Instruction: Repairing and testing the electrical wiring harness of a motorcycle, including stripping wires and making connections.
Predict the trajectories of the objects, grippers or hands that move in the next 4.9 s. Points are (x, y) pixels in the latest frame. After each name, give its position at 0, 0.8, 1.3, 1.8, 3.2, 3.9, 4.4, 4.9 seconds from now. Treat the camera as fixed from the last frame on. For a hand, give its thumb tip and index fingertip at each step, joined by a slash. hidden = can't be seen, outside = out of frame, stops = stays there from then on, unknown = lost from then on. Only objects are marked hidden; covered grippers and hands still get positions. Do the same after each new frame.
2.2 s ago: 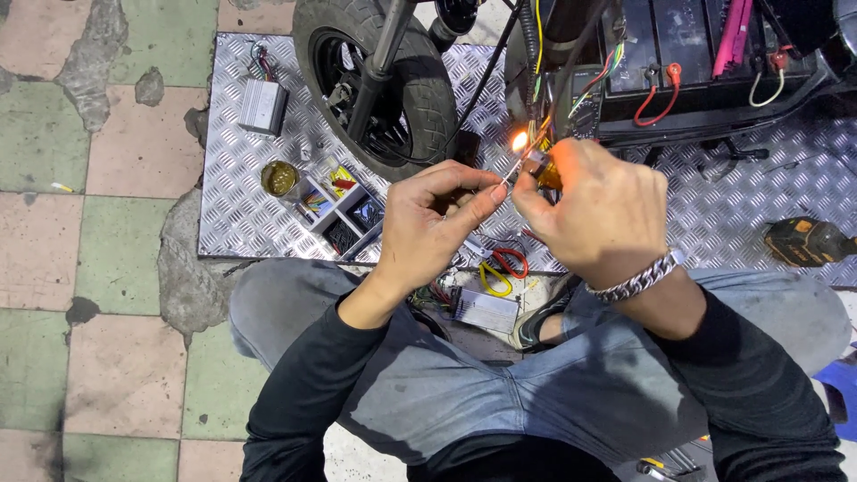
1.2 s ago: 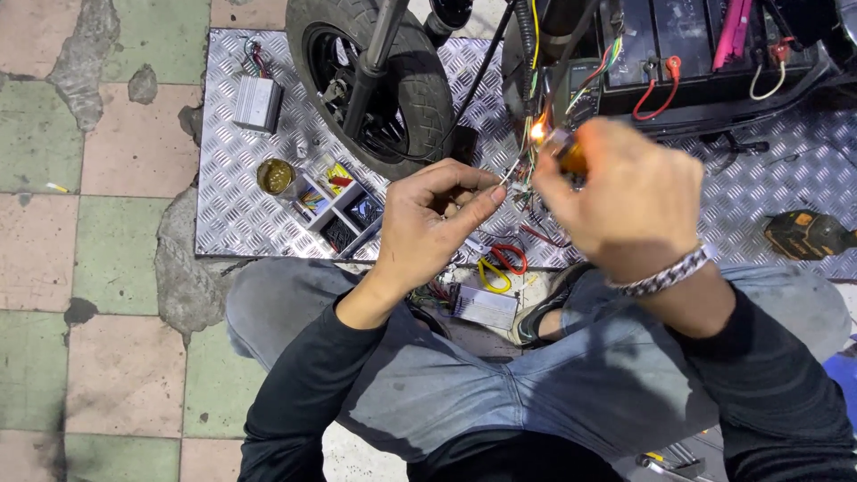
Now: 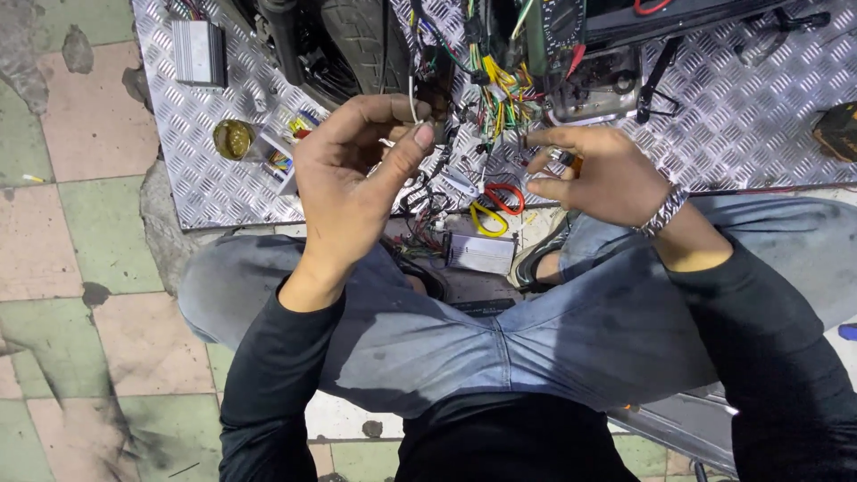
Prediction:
orange lighter: (568, 165) (601, 172) (568, 150) (557, 152) (553, 177) (602, 153) (582, 140) (579, 136)
multicolored wiring harness: (498, 102) (479, 97) (473, 100) (464, 109) (473, 110) (489, 128) (486, 110) (480, 109)
left hand: (429, 139)/(421, 110) (432, 138)/(432, 112) (457, 128)/(446, 110) (456, 126)/(444, 112) (455, 133)/(451, 112) (513, 99)/(477, 32) (483, 100)/(469, 74) (480, 101)/(465, 76)
right hand: (534, 189)/(530, 141) (531, 179)/(525, 137) (497, 142)/(514, 121) (476, 159)/(484, 147) (511, 190)/(522, 171) (527, 140)/(540, 119) (514, 123)/(522, 112) (498, 127)/(512, 115)

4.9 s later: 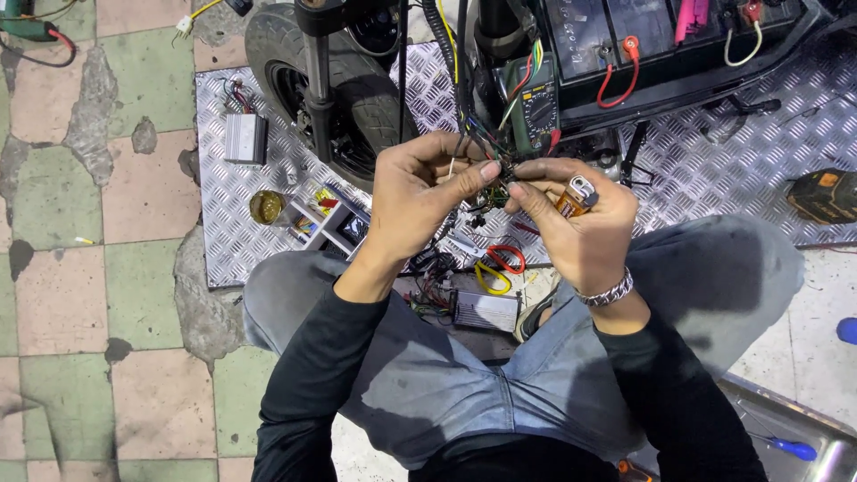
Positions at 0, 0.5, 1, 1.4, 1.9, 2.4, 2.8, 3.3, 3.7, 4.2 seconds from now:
orange lighter: (577, 197) (573, 201) (564, 198) (550, 210) (557, 216) (592, 183) (575, 192) (573, 193) (581, 200) (579, 203)
multicolored wiring harness: (494, 177) (495, 177) (491, 176) (497, 172) (495, 175) (498, 178) (506, 185) (502, 190) (505, 194) (505, 197)
left hand: (494, 170)/(482, 152) (489, 170)/(478, 155) (497, 172)/(483, 157) (492, 180)/(485, 169) (498, 185)/(489, 172) (486, 178)/(479, 132) (503, 192)/(502, 177) (497, 186)/(493, 167) (506, 189)/(503, 171) (505, 186)/(496, 176)
right hand: (509, 190)/(520, 181) (507, 189)/(518, 179) (498, 183)/(517, 170) (509, 182)/(513, 175) (523, 183)/(524, 172) (563, 199)/(549, 162) (529, 207)/(528, 184) (522, 205)/(530, 182) (532, 197)/(530, 182) (522, 204)/(524, 189)

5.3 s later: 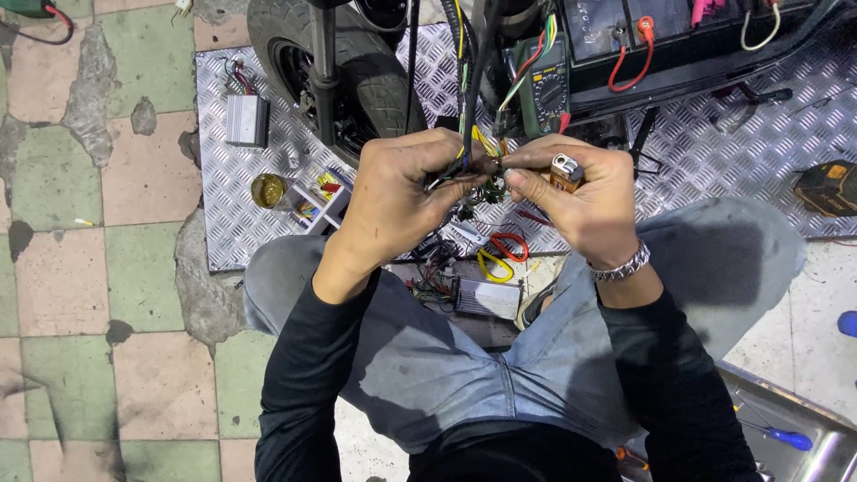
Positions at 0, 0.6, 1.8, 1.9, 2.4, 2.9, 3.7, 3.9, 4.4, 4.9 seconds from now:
multicolored wiring harness: (487, 171) (486, 166) (438, 141) (438, 141) (438, 141) (438, 141) (438, 141) (438, 141) (445, 137) (445, 157)

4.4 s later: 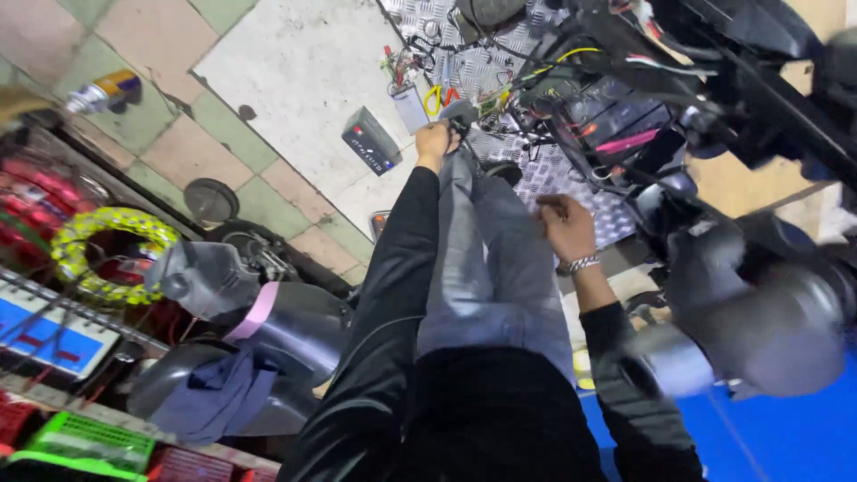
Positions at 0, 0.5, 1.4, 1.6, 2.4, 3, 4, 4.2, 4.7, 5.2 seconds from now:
multicolored wiring harness: (490, 110) (478, 111) (488, 100) (508, 112) (541, 133) (531, 110) (545, 98) (544, 102) (547, 101) (556, 106)
red wire lead with white connector: (643, 62) (643, 62) (643, 62) (643, 62) (643, 62) (596, 61) (598, 55) (598, 58) (600, 59) (609, 72)
left hand: (445, 120)/(449, 126) (450, 90)/(452, 104) (479, 95)/(473, 83) (512, 89)/(503, 80) (592, 35)/(605, 3) (583, 58)/(588, 45) (600, 47)/(602, 50) (600, 56)/(606, 51) (604, 59)/(606, 58) (574, 51)/(574, 41)
right hand: (544, 211)/(540, 202) (489, 213)/(489, 208) (477, 124)/(485, 92) (512, 114)/(513, 110) (581, 106)/(574, 108) (557, 99)/(564, 98) (576, 84)/(582, 88) (576, 86)/(582, 89) (578, 86)/(582, 88) (606, 143)/(616, 115)

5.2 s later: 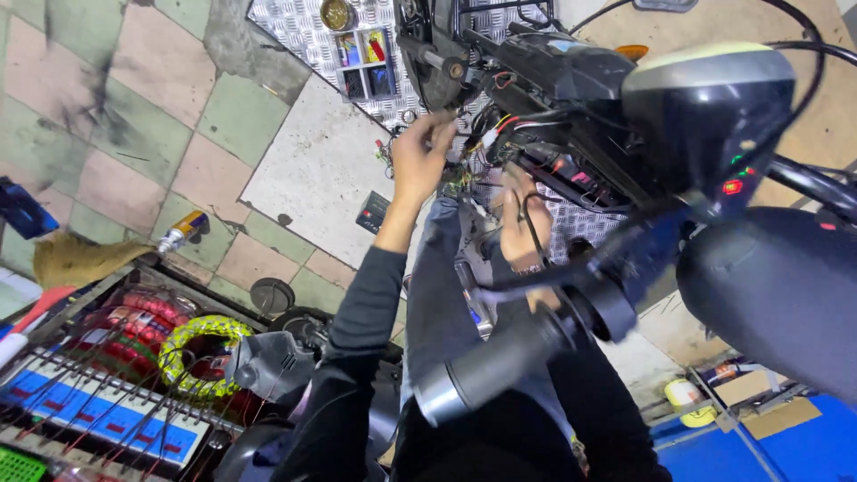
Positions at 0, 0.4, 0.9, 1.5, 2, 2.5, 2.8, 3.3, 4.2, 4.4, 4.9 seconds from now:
motorcycle handlebar with headlight and display: (710, 154) (710, 154) (664, 132) (707, 172) (701, 176) (680, 168) (672, 159) (667, 149) (692, 180) (739, 231) (569, 163)
left hand: (454, 128)/(453, 119) (526, 239)/(515, 238) (547, 268)/(513, 260) (516, 268)/(525, 254) (529, 263)/(520, 253) (490, 252)/(499, 218) (479, 229)/(482, 202) (478, 223)/(472, 179) (540, 255)/(500, 218) (558, 301)/(509, 273) (551, 333)/(498, 302)
right hand: (509, 193)/(510, 167) (585, 233)/(574, 231) (769, 167)/(812, 128) (757, 133)/(766, 111) (759, 136)/(765, 113) (756, 135)/(763, 111) (756, 132)/(762, 111) (753, 134)/(760, 102) (767, 137)/(775, 115) (809, 140)/(856, 107) (700, 164)/(697, 146)

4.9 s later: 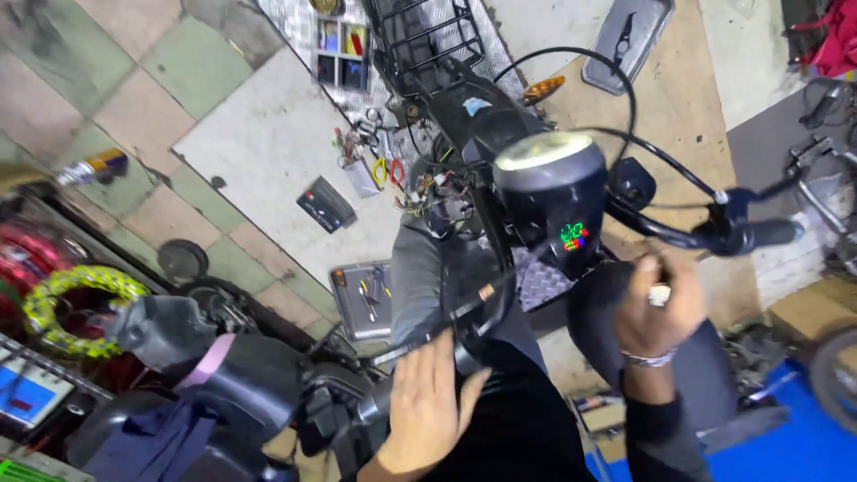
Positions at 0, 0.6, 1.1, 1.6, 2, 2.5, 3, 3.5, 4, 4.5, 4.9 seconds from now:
orange lighter: (659, 295) (561, 125) (548, 114) (554, 116) (560, 117) (624, 254) (675, 363) (586, 376) (516, 385) hidden hidden
motorcycle handlebar with headlight and display: (560, 221) (550, 232) (548, 232) (561, 270) (565, 271) (571, 202) (672, 233) (583, 182) (568, 202) (574, 151) (566, 186)
left hand: (486, 369)/(447, 327) (456, 385)/(437, 334) (468, 383)/(433, 338) (452, 389)/(429, 372) (436, 384)/(426, 368) (498, 350)/(454, 340) (508, 386)/(489, 315) (447, 357)/(423, 347) (500, 383)/(478, 363) (399, 281)/(399, 254) (401, 161)/(402, 141)
right hand: (651, 257)/(654, 241) (530, 122)/(529, 117) (522, 114)/(522, 113) (523, 121)/(512, 108) (521, 114)/(515, 93) outside (636, 354)/(632, 344) (558, 385)/(544, 367) (518, 332)/(482, 341) (521, 314)/(485, 318) (520, 350)/(499, 349)

